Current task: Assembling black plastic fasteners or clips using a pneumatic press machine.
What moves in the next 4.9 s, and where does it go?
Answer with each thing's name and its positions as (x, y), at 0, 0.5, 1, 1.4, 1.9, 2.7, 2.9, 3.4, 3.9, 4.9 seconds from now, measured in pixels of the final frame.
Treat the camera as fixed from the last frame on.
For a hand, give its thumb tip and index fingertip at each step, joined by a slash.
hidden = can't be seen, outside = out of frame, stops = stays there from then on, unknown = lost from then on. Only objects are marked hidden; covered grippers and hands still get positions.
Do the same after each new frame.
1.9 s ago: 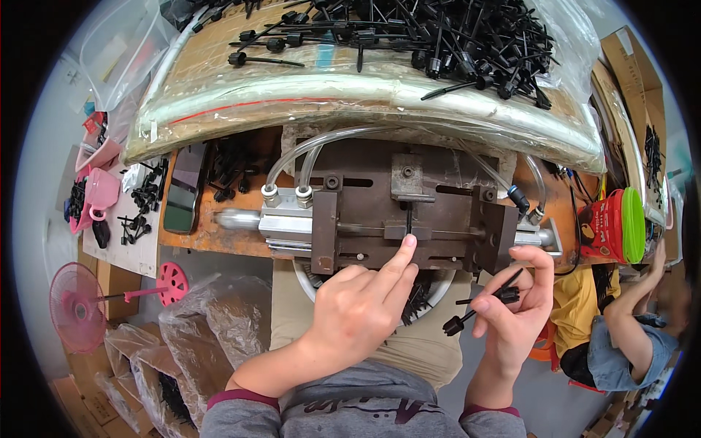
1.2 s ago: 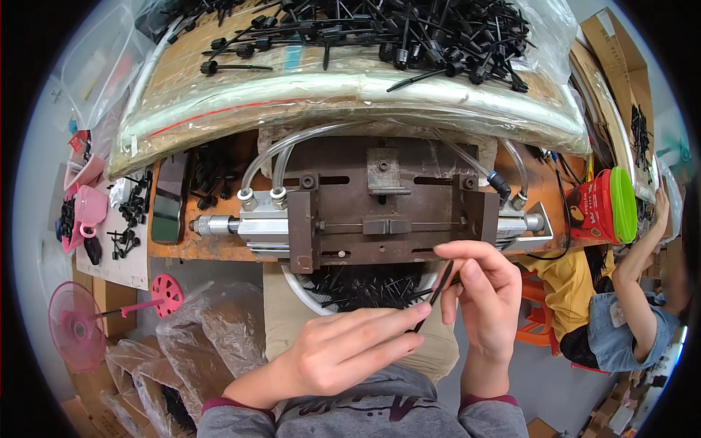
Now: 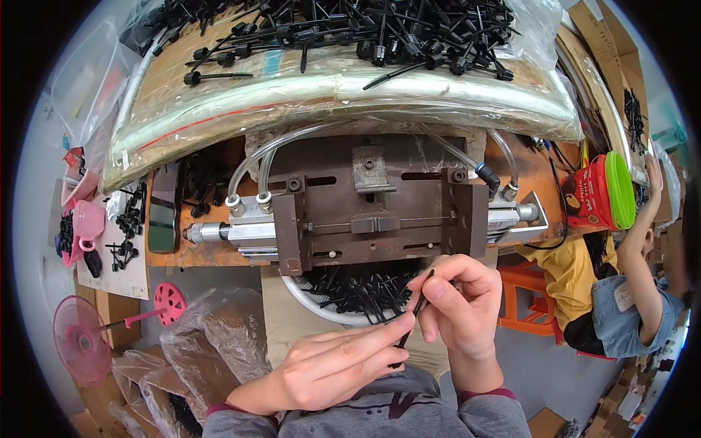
black plastic fastener: (415, 314) (408, 309) (378, 231) (380, 218) (370, 228) hidden hidden hidden hidden hidden
black plastic fastener: hidden hidden (479, 278) (506, 278) (387, 282) (105, 160) (139, 74) (170, 44) stops
left hand: (390, 366)/(396, 344) (388, 359)/(393, 339) (377, 294)/(381, 274) (375, 283)/(377, 266) (379, 308)/(393, 278) (107, 168)/(122, 123) (129, 95)/(134, 76) (41, 167)/(68, 151) unknown
right hand: (428, 282)/(418, 282) (417, 287)/(407, 282) (500, 300)/(478, 248) (469, 320)/(506, 290) (383, 330)/(388, 313) outside outside (430, 391)/(426, 384) (488, 300)/(486, 296) (354, 39)/(336, 18)

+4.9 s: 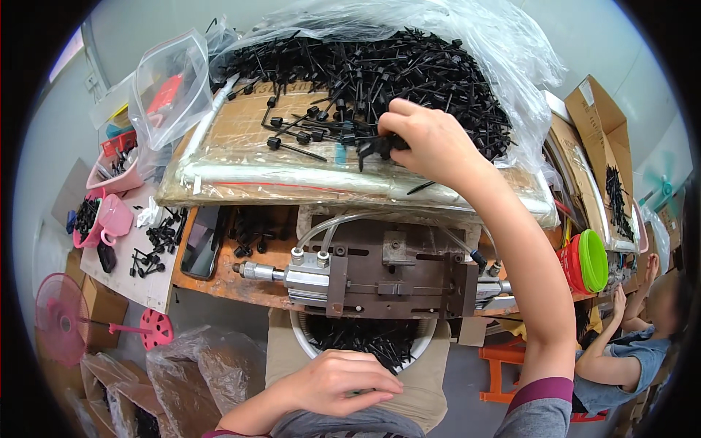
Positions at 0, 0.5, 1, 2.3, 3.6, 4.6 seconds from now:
bunch of black plastic fasteners: (381, 146) (429, 79) (458, 78) (486, 210) (466, 335) (468, 340)
black plastic fastener: hidden hidden hidden hidden (449, 334) (398, 282)
left hand: (388, 395)/(397, 388) (383, 391)/(405, 365) (380, 391)/(404, 361) (394, 312)/(409, 288) (393, 337)/(399, 318) (392, 332)/(394, 318)
right hand: (398, 147)/(389, 128) (404, 93)/(420, 83) (434, 79)/(436, 86) (467, 202)/(458, 201) (440, 319)/(454, 321) (458, 327)/(463, 325)

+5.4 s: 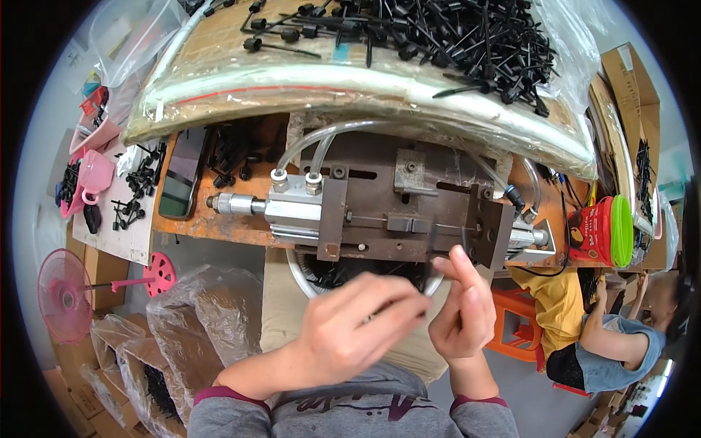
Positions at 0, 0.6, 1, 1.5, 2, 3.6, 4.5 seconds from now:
pink lidded mug: (95, 173) (95, 173) (95, 173) (95, 173) (95, 173) (78, 186) (172, 345)
black plastic fastener: (427, 274) (411, 218) (405, 216) hidden hidden hidden hidden
black plastic fastener: hidden (502, 288) (433, 242) (406, 220) (416, 213) hidden hidden
left hand: (409, 319)/(418, 300) (395, 283)/(400, 265) (390, 283)/(402, 263) (365, 353)/(368, 339) (381, 314)/(390, 295) (69, 204)/(80, 207) (142, 334)/(160, 335)
right hand: (441, 289)/(457, 275) (460, 332)/(504, 291) (421, 303)/(432, 284) (402, 284)/(405, 269) (416, 277)/(413, 265) (352, 319)/(352, 306) (211, 357)/(126, 339)

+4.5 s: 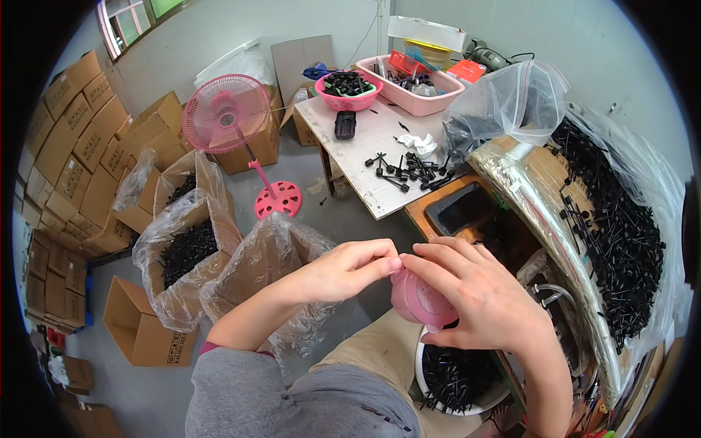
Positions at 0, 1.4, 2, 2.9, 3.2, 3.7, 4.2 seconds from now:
pink lidded mug: (423, 296) (432, 295) (381, 151) (376, 118) (385, 118) stops
left hand: (398, 263)/(392, 275) (395, 264)/(395, 278) (340, 142)/(345, 155) (353, 114)/(357, 124) (357, 104)/(352, 112) (540, 254)/(557, 248) (507, 402)/(526, 398)
right hand: (436, 327)/(414, 258) (436, 336)/(416, 262) (420, 374)/(439, 327) (451, 388)/(449, 381) (448, 392)/(452, 387) (571, 374)/(582, 367) (620, 303)/(620, 296)

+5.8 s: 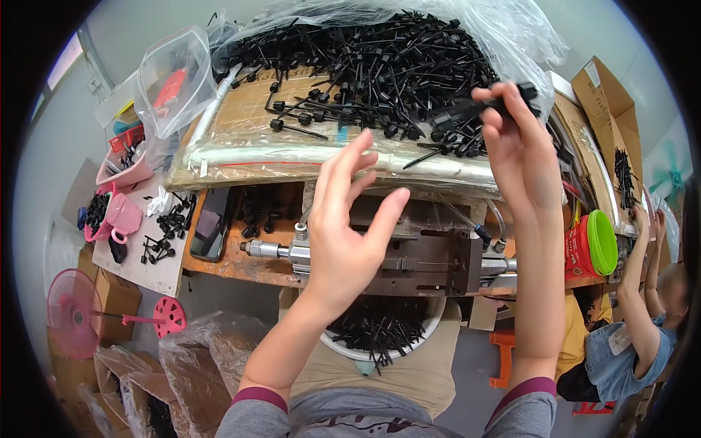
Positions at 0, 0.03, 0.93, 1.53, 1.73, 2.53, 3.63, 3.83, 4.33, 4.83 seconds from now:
bunch of black plastic fasteners: (487, 108) (488, 115) (489, 269) (486, 287) (477, 288) (495, 280) (443, 328) (454, 334) (463, 326) (460, 325)
black plastic fastener: hidden hidden hidden hidden hidden hidden (430, 316) (421, 314) (404, 258) (404, 258)
left hand: (398, 192)/(371, 134) (396, 192)/(369, 134) (396, 313)/(399, 295) (398, 311)/(401, 295) (398, 313)/(403, 293) (397, 321)/(400, 300) (426, 346)/(428, 317) (414, 340)/(418, 312) (397, 312)/(401, 294) (402, 315)/(405, 293)
right hand: (517, 88)/(494, 90) (523, 99)/(498, 99) (515, 254)/(498, 254) (511, 275)/(494, 274) (498, 275)/(483, 274) (492, 279)/(487, 264) (425, 321)/(426, 300) (429, 313)/(433, 296) (448, 305)/(450, 290) (450, 304)/(455, 282)

